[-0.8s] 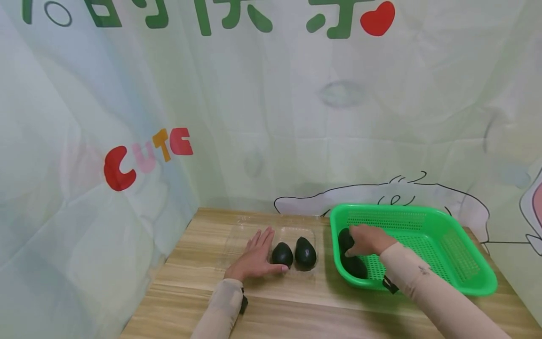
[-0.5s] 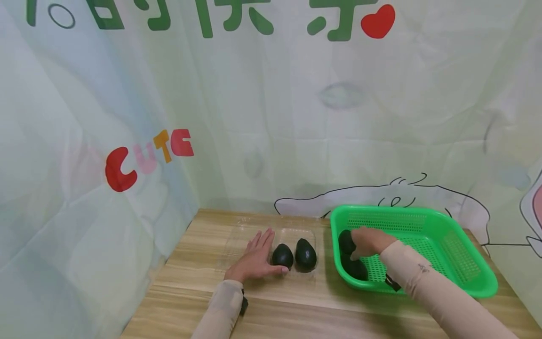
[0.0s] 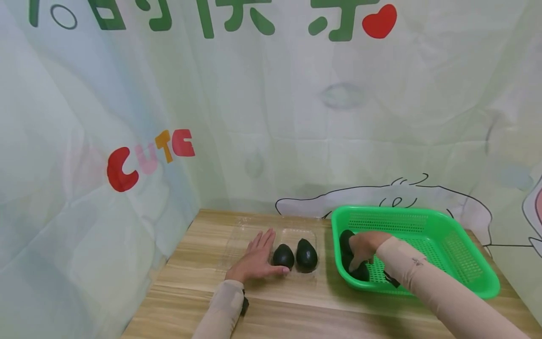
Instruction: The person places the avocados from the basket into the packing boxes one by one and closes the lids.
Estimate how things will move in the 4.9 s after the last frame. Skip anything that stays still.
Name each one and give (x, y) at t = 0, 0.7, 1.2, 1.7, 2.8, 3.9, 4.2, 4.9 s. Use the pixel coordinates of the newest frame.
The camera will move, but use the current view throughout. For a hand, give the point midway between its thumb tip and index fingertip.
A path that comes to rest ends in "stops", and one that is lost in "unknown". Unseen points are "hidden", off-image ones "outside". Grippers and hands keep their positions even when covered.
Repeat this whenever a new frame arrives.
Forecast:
dark green avocado: (357, 269) (359, 269) (365, 264) (370, 258) (375, 249) (377, 253) (374, 253) (364, 251)
right hand: (346, 267) (345, 266) (345, 256) (352, 256) (361, 247) (363, 250) (360, 251) (351, 248)

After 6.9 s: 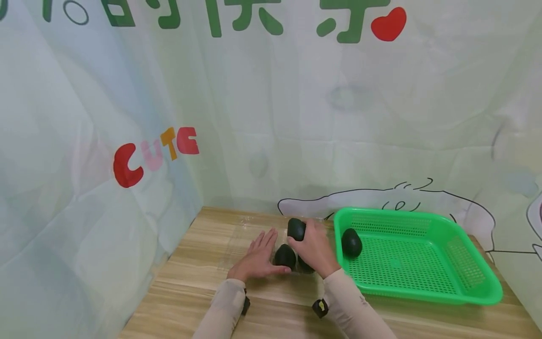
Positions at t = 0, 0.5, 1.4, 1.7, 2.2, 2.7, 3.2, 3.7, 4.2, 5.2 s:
right hand: (286, 228) (277, 228) (283, 235) (288, 238) (329, 225) (338, 223) (332, 238) (335, 240) (342, 233) (342, 230)

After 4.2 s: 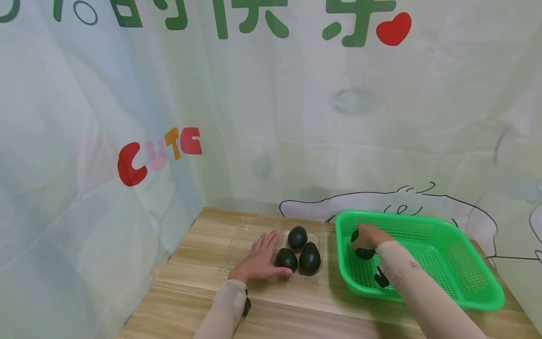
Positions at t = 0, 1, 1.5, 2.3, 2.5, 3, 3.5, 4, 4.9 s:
dark green avocado: (362, 245) (357, 241) (350, 234) (337, 231) (332, 230) (322, 231) (311, 230) (308, 233) (310, 238)
right hand: (343, 236) (343, 233) (338, 228) (325, 223) (321, 224) (312, 225) (296, 225) (294, 230) (298, 241)

